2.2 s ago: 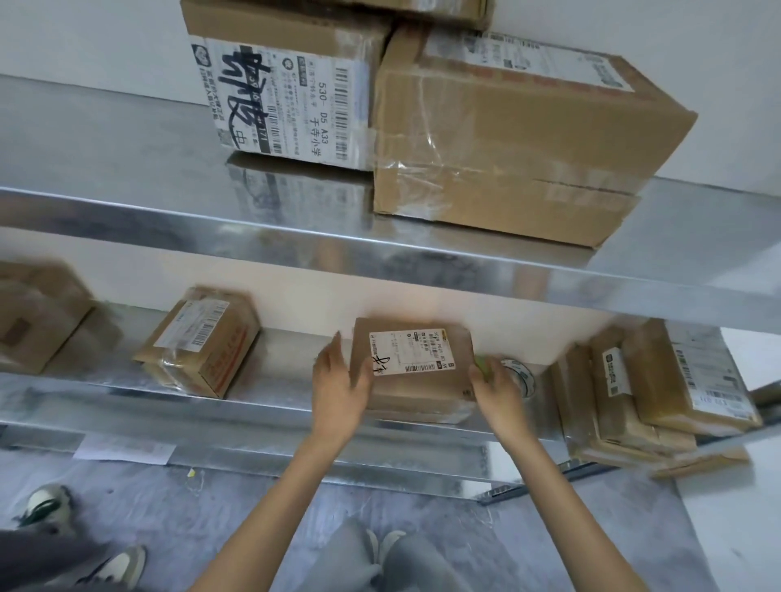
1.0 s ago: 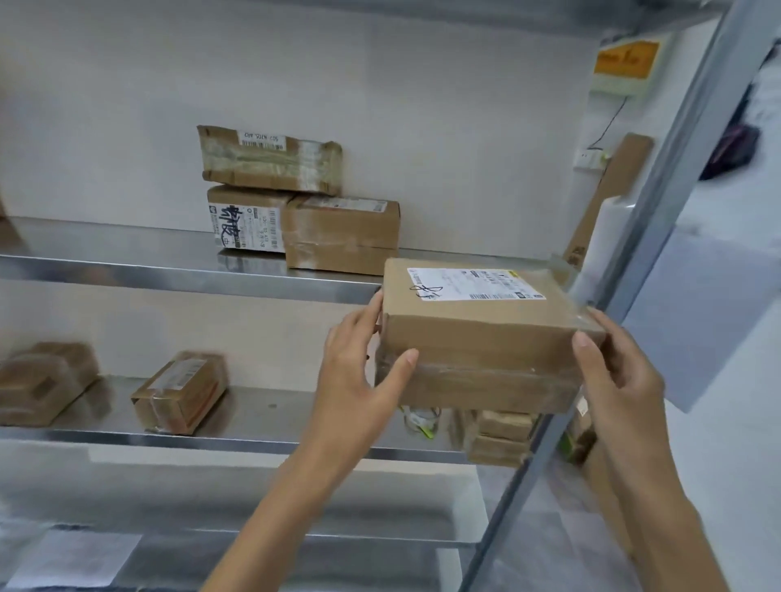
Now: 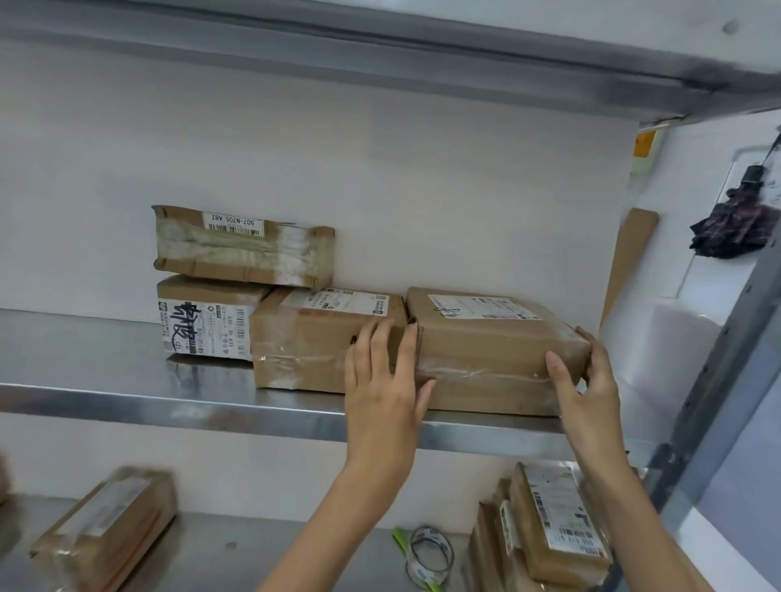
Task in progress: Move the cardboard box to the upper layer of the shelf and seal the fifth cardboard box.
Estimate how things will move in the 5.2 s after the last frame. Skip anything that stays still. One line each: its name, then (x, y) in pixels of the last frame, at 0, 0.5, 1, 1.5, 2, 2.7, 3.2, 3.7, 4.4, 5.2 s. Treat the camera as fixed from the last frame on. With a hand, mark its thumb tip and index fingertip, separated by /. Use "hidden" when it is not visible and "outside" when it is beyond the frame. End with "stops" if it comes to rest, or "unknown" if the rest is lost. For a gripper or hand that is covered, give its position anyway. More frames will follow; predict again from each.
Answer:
large cardboard box with white label: (492, 350) (467, 349) stops
small cardboard box with red print: (106, 529) (106, 529) (106, 529) (116, 522) (158, 527) (231, 532) (276, 542) (278, 538) (285, 546) (298, 548)
left hand: (426, 379)/(404, 329) (397, 433)/(395, 390) (244, 510)/(255, 472) (125, 533)/(84, 495) (170, 553)/(135, 528) (244, 571)/(208, 512) outside/(266, 540) (259, 559)/(268, 532) (236, 531)/(237, 527) (270, 538)/(257, 516)
right hand: (551, 350)/(576, 321) (522, 426)/(530, 392) (276, 511)/(268, 513) (148, 520)/(144, 526) (213, 514)/(203, 516) (254, 534)/(254, 529) (301, 521)/(306, 500) (290, 518)/(306, 500) (301, 523)/(332, 488) (345, 525)/(359, 509)

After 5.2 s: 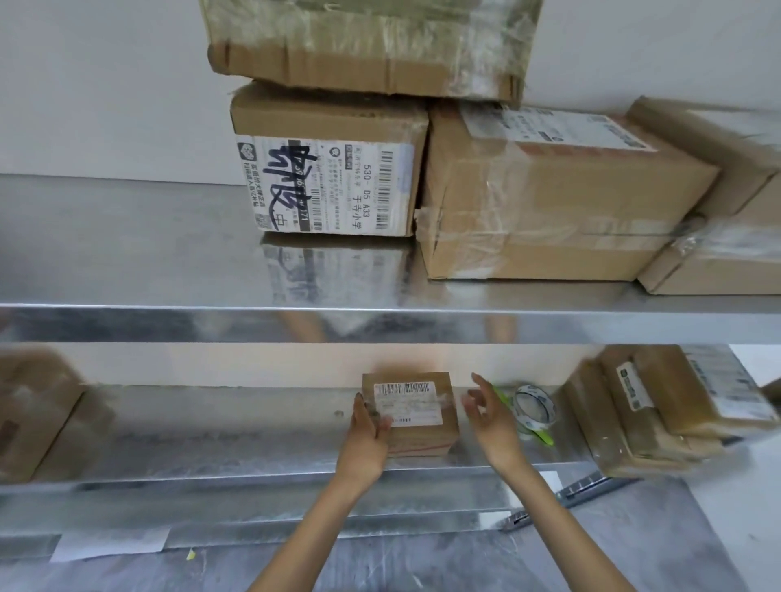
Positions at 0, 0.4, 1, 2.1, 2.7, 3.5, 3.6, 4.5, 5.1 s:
roll of clear tape: (532, 408) (530, 405) (497, 377) (465, 394) (475, 433) (469, 473) (463, 475) (391, 469) (381, 468)
left hand: (388, 412)/(362, 390) (397, 403)/(372, 385) (472, 392)/(466, 369) (456, 359)/(466, 372) (467, 346)/(473, 358) (453, 357)/(456, 364) (446, 356)/(449, 364) (382, 353)/(384, 360) (373, 363)/(378, 371)
right hand: (465, 396)/(471, 378) (520, 438)/(526, 429) (498, 395)/(497, 389) (452, 393)/(450, 411) (468, 395)/(463, 427) (467, 431)/(457, 491) (460, 433)/(449, 486) (385, 440)/(370, 477) (374, 436)/(360, 474)

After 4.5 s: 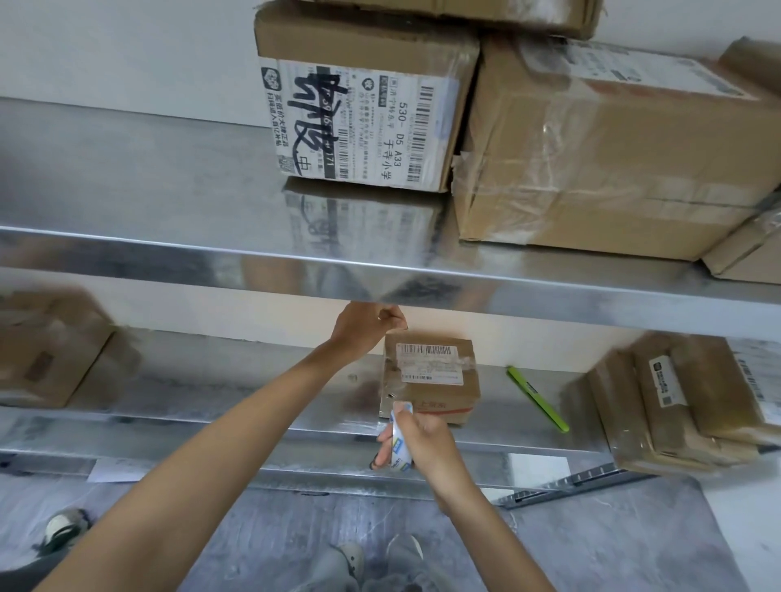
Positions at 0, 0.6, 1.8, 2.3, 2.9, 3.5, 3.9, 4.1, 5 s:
roll of clear tape: (400, 436) (391, 434) (412, 443) (416, 457) (414, 448) (415, 442) (424, 468) (424, 466) (417, 444)
left hand: (401, 322)/(403, 329) (391, 330)/(395, 339) (391, 341)/(390, 336) (389, 343)/(391, 347) (421, 388)/(408, 352) (433, 388)/(422, 348) (431, 409)/(420, 351) (430, 399)/(419, 350) (419, 347)/(425, 361)
right hand: (397, 407)/(379, 441) (386, 402)/(369, 437) (398, 415)/(395, 436) (401, 425)/(402, 452) (405, 418)/(402, 451) (404, 421)/(397, 450) (415, 441)/(408, 477) (415, 433)/(399, 470) (415, 413)/(394, 454)

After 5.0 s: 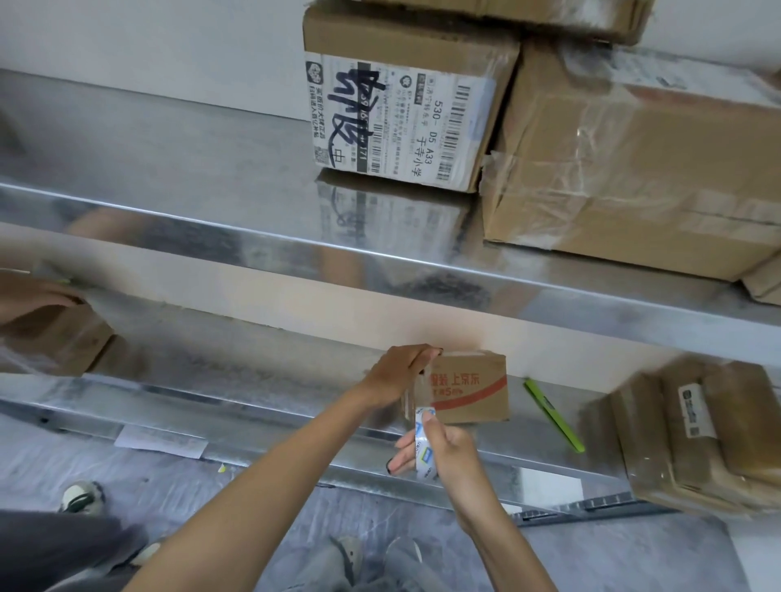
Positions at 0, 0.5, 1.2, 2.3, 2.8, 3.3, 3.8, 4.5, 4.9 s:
roll of clear tape: (425, 443) (423, 457) (430, 449) (437, 452) (436, 452) (447, 422) (440, 447) (430, 453) (436, 447)
left hand: (435, 348)/(441, 363) (430, 342)/(441, 357) (445, 367)/(440, 362) (452, 410)/(450, 350) (454, 412)/(447, 353) (455, 376)/(450, 362) (451, 348)/(451, 351) (442, 342)/(439, 338) (436, 364)/(436, 352)
right hand: (426, 412)/(400, 451) (423, 420)/(403, 456) (428, 415)/(413, 446) (431, 410)/(417, 442) (426, 432)/(413, 457) (438, 395)/(423, 434) (440, 414)/(423, 450) (431, 414)/(418, 453) (430, 403)/(423, 440)

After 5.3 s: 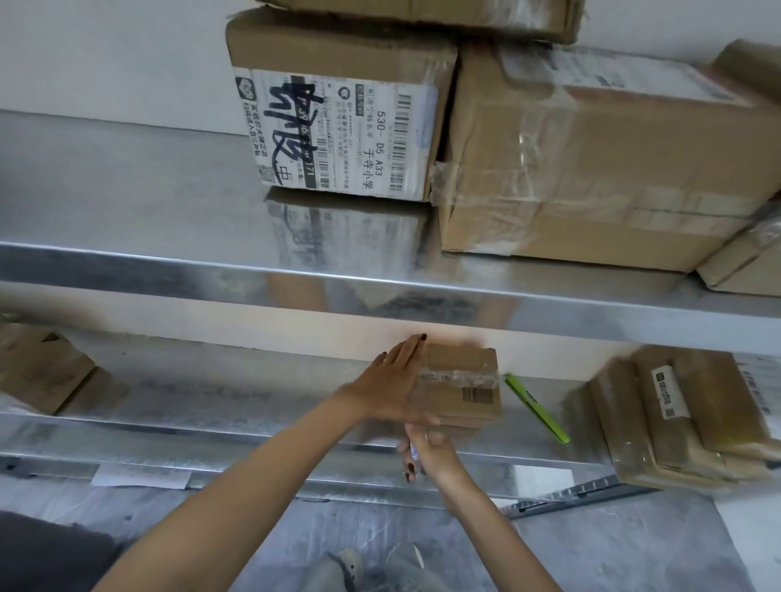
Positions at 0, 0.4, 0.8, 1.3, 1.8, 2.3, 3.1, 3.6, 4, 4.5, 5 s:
small cardboard box with red print: (453, 386) (455, 401) (460, 420) (455, 409) (454, 407) (452, 391) (453, 392) (451, 390) (445, 382) stops
roll of clear tape: (419, 452) (417, 454) (427, 429) (421, 472) (417, 472) (422, 476) (423, 466) (420, 468) (404, 457) stops
green utility knife: (537, 408) (537, 408) (537, 408) (537, 408) (537, 408) (537, 408) (537, 408) (537, 408) (537, 408) (537, 408) (522, 377)
left hand: (438, 420)/(424, 336) (439, 421)/(431, 352) (439, 387)/(416, 401) (432, 368)/(409, 390) (437, 368)/(432, 371) (441, 354)/(433, 359) (431, 454)/(420, 431) (421, 447)/(421, 438) (406, 423)/(414, 425) (404, 431)/(414, 426) (404, 430)/(413, 424)
right hand: (407, 422)/(401, 448) (396, 452)/(388, 474) (426, 434)/(406, 459) (424, 436)/(405, 478) (417, 432)/(401, 467) (417, 446)/(401, 483) (416, 444)/(393, 467) (427, 414)/(419, 379) (432, 399)/(412, 360) (518, 373)/(511, 366) (518, 395)/(521, 391)

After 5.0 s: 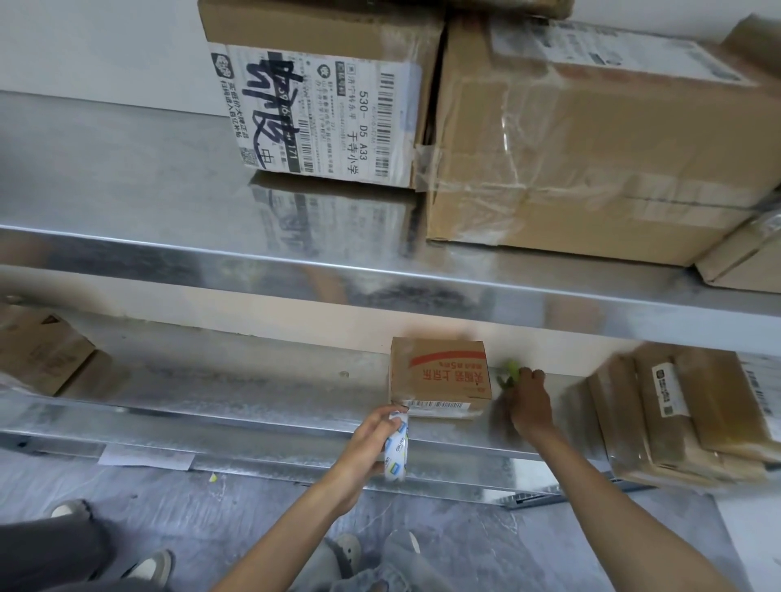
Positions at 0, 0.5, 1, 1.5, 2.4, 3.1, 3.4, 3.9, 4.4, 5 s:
roll of clear tape: (395, 444) (393, 448) (395, 448) (405, 450) (410, 452) (387, 468) (388, 474) (405, 469) (415, 466) (430, 394)
green utility knife: (514, 371) (487, 381) (476, 378) (439, 378) (425, 388) (387, 391) (385, 382) (481, 349) (499, 393) (507, 404)
left hand: (396, 421)/(406, 415) (401, 422)/(409, 420) (398, 422)/(407, 417) (407, 419)/(411, 415) (410, 416)/(416, 414) (400, 442)/(403, 438) (403, 447)/(410, 444) (417, 444)/(425, 439) (429, 440)/(435, 434) (439, 360)/(447, 366)
right hand: (515, 388)/(518, 384) (501, 345)/(477, 348) (484, 341)/(469, 333) (443, 372)/(439, 375) (423, 403)/(433, 403) (399, 401)/(401, 374) (397, 395)/(399, 369) (480, 349)/(479, 365) (509, 407)/(495, 387) (425, 370)/(411, 368)

